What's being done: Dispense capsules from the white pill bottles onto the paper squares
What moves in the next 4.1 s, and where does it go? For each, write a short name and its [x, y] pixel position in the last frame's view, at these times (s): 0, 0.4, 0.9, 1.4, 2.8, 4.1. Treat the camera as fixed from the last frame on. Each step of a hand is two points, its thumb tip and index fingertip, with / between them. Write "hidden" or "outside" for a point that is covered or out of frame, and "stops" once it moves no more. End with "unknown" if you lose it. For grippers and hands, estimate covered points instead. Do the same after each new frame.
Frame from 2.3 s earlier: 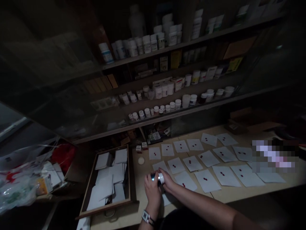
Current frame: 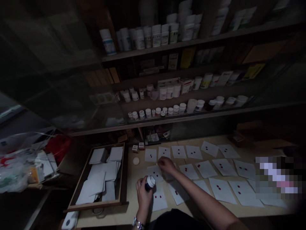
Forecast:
white pill bottle with dark blue label: [150, 183] [147, 182] [154, 179] [157, 183] [163, 183] [183, 181]
left hand: [148, 189]/[148, 176] [145, 188]/[145, 176] [152, 185]/[153, 172] [156, 189]/[157, 175] [161, 189]/[162, 175] [183, 188]/[182, 173]
right hand: [160, 165]/[157, 165] [154, 153]/[152, 153] [158, 178]/[158, 180] [163, 180]/[162, 181] [167, 183]/[165, 184] [189, 180]/[185, 180]

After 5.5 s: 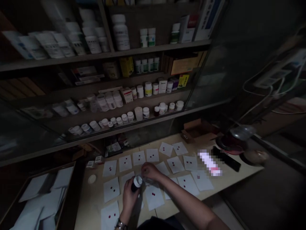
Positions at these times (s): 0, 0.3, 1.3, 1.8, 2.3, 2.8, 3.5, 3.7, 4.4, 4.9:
white pill bottle with dark blue label: [136, 184] [145, 186] [146, 191] [142, 189] [141, 182] [149, 185] stops
left hand: [137, 188]/[136, 177] [144, 190]/[145, 178] [144, 199]/[145, 183] [141, 196]/[141, 182] [140, 190]/[139, 176] [147, 192]/[149, 176] stops
right hand: [142, 173]/[141, 173] [149, 184]/[146, 185] [151, 189]/[148, 190] [155, 162]/[152, 163] [150, 157]/[148, 158] [154, 183]/[151, 185] stops

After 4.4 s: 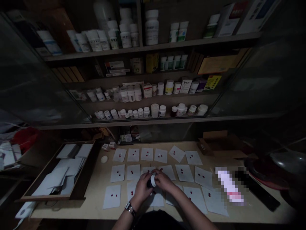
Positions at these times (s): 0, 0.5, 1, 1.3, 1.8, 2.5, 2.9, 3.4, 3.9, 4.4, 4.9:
white pill bottle with dark blue label: [152, 181] [151, 180] [151, 177] [150, 177] [151, 174] [157, 171] [155, 173] [151, 173] [153, 174] [154, 174] [148, 176]
left hand: [149, 189]/[153, 174] [149, 187]/[153, 173] [146, 184]/[152, 170] [147, 183]/[152, 170] [148, 181]/[151, 169] [152, 176]/[158, 164] [149, 181]/[156, 168] [146, 181]/[152, 167] [148, 182]/[154, 168] [150, 181]/[154, 168] [145, 182]/[148, 169]

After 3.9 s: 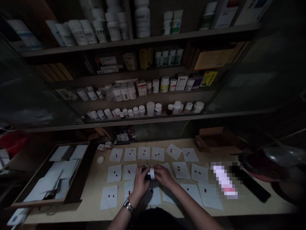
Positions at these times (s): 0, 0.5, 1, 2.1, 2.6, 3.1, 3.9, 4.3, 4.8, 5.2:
white pill bottle with dark blue label: [150, 174] [151, 173] [145, 176] [108, 190] [103, 191] [100, 188] [101, 188] stops
left hand: [145, 181]/[151, 167] [147, 180]/[151, 167] [142, 181]/[145, 169] [103, 197]/[110, 182] [100, 198]/[106, 184] [98, 194]/[102, 181] [100, 194]/[104, 181] [101, 196]/[107, 183] stops
right hand: [155, 174]/[151, 175] [184, 155]/[182, 155] unknown

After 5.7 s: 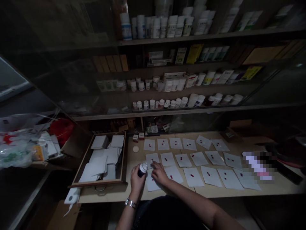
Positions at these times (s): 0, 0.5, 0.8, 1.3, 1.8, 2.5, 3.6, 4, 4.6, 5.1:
white pill bottle with dark blue label: [142, 169] [147, 172] [154, 176] [153, 175] [154, 176] [158, 176] [161, 176] [170, 180] [181, 176] [184, 174]
left hand: [143, 174]/[141, 165] [147, 176]/[147, 166] [153, 181]/[156, 169] [152, 181]/[155, 169] [152, 182]/[154, 169] [157, 181]/[160, 169] [159, 181]/[163, 170] [168, 185]/[173, 173] [181, 181]/[182, 170] [186, 179]/[183, 168]
right hand: [153, 174]/[152, 176] [155, 165]/[153, 165] [158, 176]/[156, 177] [158, 172]/[155, 173] [170, 157]/[168, 156] [163, 176]/[161, 177] [167, 173]/[165, 174] [174, 180]/[171, 180] [185, 174]/[183, 177] [188, 160]/[186, 162]

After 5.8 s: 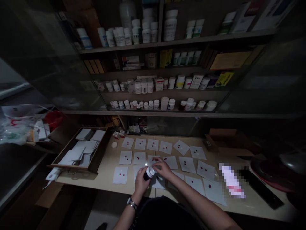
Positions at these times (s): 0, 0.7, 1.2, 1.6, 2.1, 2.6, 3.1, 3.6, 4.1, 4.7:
white pill bottle with dark blue label: [149, 174] [153, 178] [153, 182] [151, 180] [152, 179] [159, 179] [161, 176] [162, 176] [160, 175] [164, 179]
left hand: [148, 179]/[149, 167] [152, 185]/[155, 172] [152, 190]/[155, 176] [150, 187]/[151, 174] [150, 185]/[151, 172] [158, 186]/[160, 173] [159, 181]/[163, 170] [160, 181]/[162, 170] [159, 181]/[160, 169] [164, 185]/[166, 173]
right hand: [154, 169]/[151, 168] [157, 178]/[155, 179] [158, 181]/[155, 183] [160, 172]/[159, 174] [160, 173]/[157, 174] [164, 179]/[162, 177] [165, 176]/[162, 176] [170, 162]/[168, 163] [170, 162]/[168, 162] [170, 178]/[167, 177]

